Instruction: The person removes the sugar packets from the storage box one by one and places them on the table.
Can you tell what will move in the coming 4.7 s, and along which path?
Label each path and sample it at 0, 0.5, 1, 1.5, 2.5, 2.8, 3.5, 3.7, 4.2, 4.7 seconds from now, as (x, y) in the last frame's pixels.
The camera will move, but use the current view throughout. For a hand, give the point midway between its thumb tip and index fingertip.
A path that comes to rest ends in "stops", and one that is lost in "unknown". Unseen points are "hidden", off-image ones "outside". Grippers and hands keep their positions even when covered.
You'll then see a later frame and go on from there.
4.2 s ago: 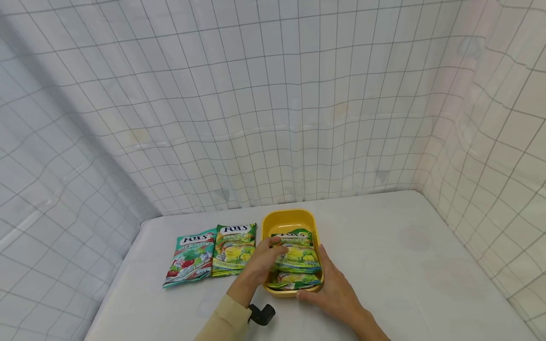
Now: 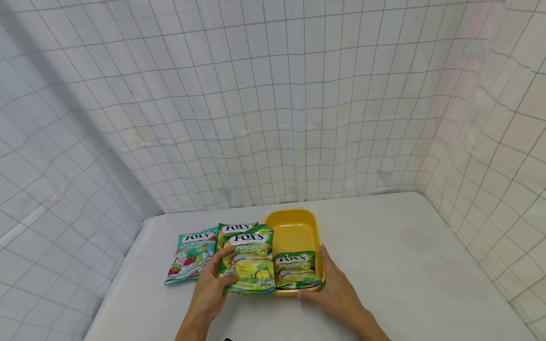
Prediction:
green Fox's candy packet: (249, 261) (236, 272) (230, 284) (229, 295) stops
left hand: (229, 259) (216, 271) (208, 283) (209, 292) (210, 293) (207, 291) (201, 273) (207, 267) (217, 261) (224, 260)

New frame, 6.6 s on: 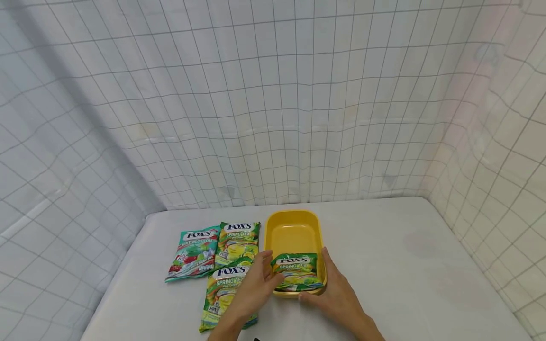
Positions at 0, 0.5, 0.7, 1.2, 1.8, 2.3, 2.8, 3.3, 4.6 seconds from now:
green Fox's candy packet: (296, 273) (296, 273) (296, 273) (297, 272) (297, 271) (297, 269) (298, 266) (299, 263) (299, 261)
left hand: (270, 260) (277, 258) (278, 256) (282, 255) (282, 251) (278, 252) (273, 249) (280, 251) (287, 257)

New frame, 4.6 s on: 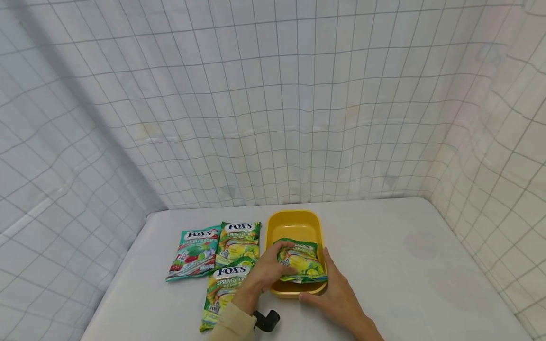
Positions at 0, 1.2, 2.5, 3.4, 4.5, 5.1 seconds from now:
green Fox's candy packet: (299, 261) (289, 258) (247, 274) (216, 284) (184, 303) (179, 310)
left hand: (288, 257) (273, 248) (231, 264) (200, 272) (167, 286) (163, 294)

